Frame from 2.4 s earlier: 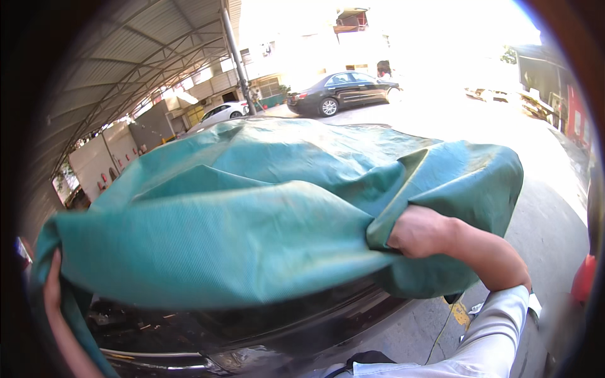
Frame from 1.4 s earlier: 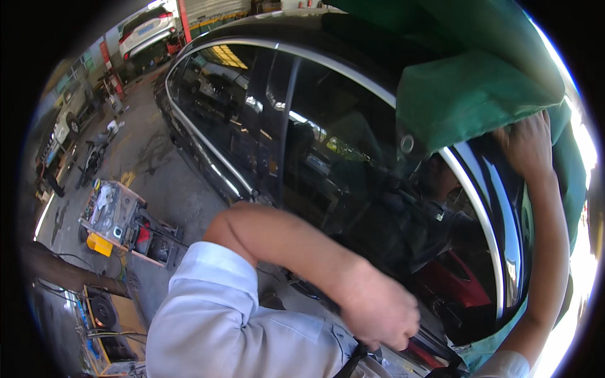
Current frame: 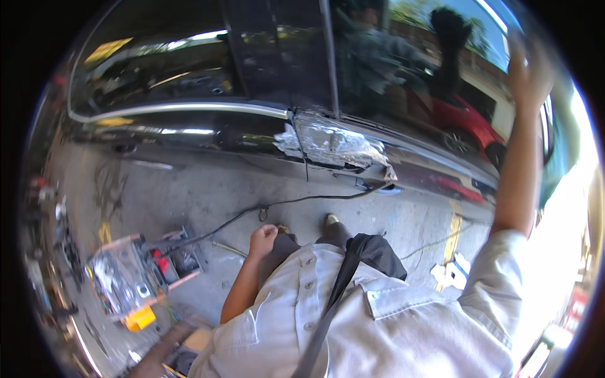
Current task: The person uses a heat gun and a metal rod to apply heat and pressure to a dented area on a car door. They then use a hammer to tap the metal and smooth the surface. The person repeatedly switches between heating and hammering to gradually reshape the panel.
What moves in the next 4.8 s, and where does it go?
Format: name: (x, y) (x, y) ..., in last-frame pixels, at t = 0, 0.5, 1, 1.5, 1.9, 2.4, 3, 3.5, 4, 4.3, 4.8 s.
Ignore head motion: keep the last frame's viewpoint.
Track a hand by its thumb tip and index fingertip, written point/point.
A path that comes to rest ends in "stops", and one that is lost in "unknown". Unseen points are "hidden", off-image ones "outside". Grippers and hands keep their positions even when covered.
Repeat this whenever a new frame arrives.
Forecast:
clamp with black cable: (389, 178) (384, 180) (384, 178) (380, 178) (377, 198) (248, 259) hidden hidden hidden hidden hidden
left hand: (276, 229)/(275, 228) (285, 212)/(283, 210) (258, 242)/(256, 243) (281, 214)/(280, 210) (263, 216)/(267, 203) (210, 216)/(207, 221) (205, 191)/(202, 188) (303, 307)/(305, 306) (279, 328)/(281, 325) (278, 335)/(282, 330) (276, 275)/(277, 269)
right hand: (517, 40)/(512, 30) (401, 173)/(384, 184) (384, 168)/(377, 179) (391, 168)/(382, 178) (396, 181)/(383, 191) (233, 260)/(243, 261) (184, 321)/(184, 320) (171, 289)/(170, 287) (196, 273)/(200, 266) (186, 274)/(187, 268) (204, 335)/(203, 333)

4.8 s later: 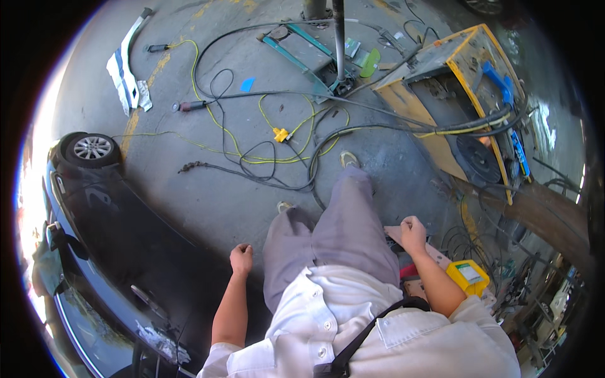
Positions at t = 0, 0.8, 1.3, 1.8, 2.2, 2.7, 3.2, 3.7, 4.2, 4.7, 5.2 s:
metal body hammer: hidden (332, 143) (311, 157) (303, 198) (242, 199) (171, 286) (161, 291) (165, 287) (152, 310) (181, 350) (184, 344)
black car front door with sanded patch: (128, 293) (128, 293) (128, 293) (128, 293) (128, 293) (128, 293) (128, 293) (134, 317) (149, 371) (148, 362) (151, 366)
left hand: (250, 245)/(249, 246) (324, 145)/(325, 147) (313, 175)/(311, 174) (308, 227)/(296, 221) (221, 313)/(219, 310) (207, 377)/(209, 376) (206, 377)/(211, 373) outside outside outside/(168, 374) outside/(171, 375)
right hand: (403, 221)/(404, 223) (406, 246)/(410, 238) (400, 208)/(403, 194) (317, 190)/(302, 180) (246, 220)/(253, 208) (174, 297)/(171, 290) (159, 292)/(157, 295) (163, 289)/(161, 286) (160, 315)/(159, 306) (186, 356)/(193, 348) (193, 348)/(196, 340)

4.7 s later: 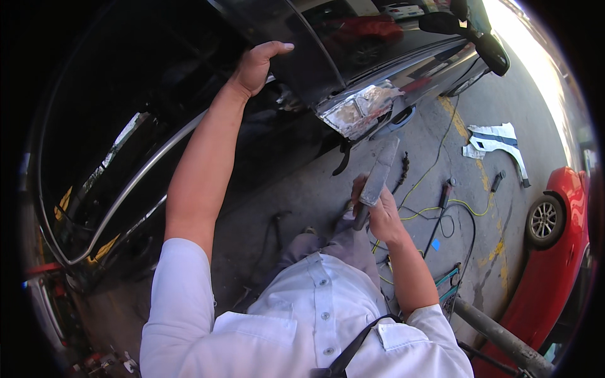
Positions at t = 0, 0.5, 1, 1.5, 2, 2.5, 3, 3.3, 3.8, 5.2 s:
metal body hammer: (376, 180) (338, 139) (357, 151) (363, 138) (368, 145) (360, 136) (320, 154) (321, 138) (324, 184) (429, 218)
black car front door with sanded patch: (383, 74) (379, 75) (382, 75) (384, 73) (382, 73) (383, 70) (384, 71) (383, 69) (382, 69) (374, 52)
left hand: (282, 44)/(293, 47) (283, 52)/(292, 53) (288, 53)/(294, 55) (293, 54)/(300, 57) (295, 55)/(302, 57) (295, 55)/(299, 58) (293, 55)/(300, 58) (291, 56)/(296, 59) (292, 56)/(298, 60) (282, 46)/(291, 32)
right hand: (369, 187)/(361, 191) (331, 158)/(332, 161) (340, 166)/(342, 166) (357, 157)/(364, 159) (353, 161)/(357, 152) (350, 158)/(357, 158) (335, 169)/(346, 156) (334, 151)/(346, 144) (336, 190)/(350, 184) (416, 216)/(421, 221)

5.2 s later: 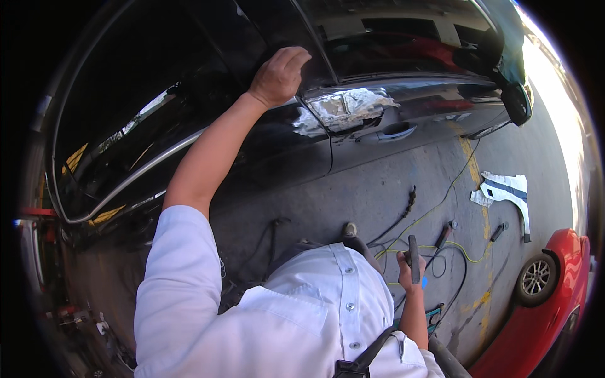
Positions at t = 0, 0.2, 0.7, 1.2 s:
metal body hammer: (412, 259) (402, 262) (385, 255) (387, 236)
left hand: (299, 68)/(309, 55) (294, 116)/(302, 91) (314, 142)/(310, 112) (314, 159)/(319, 130)
right hand: (400, 254)/(404, 260) (390, 256)/(395, 262) (376, 252)/(385, 255) (378, 235)/(387, 238)

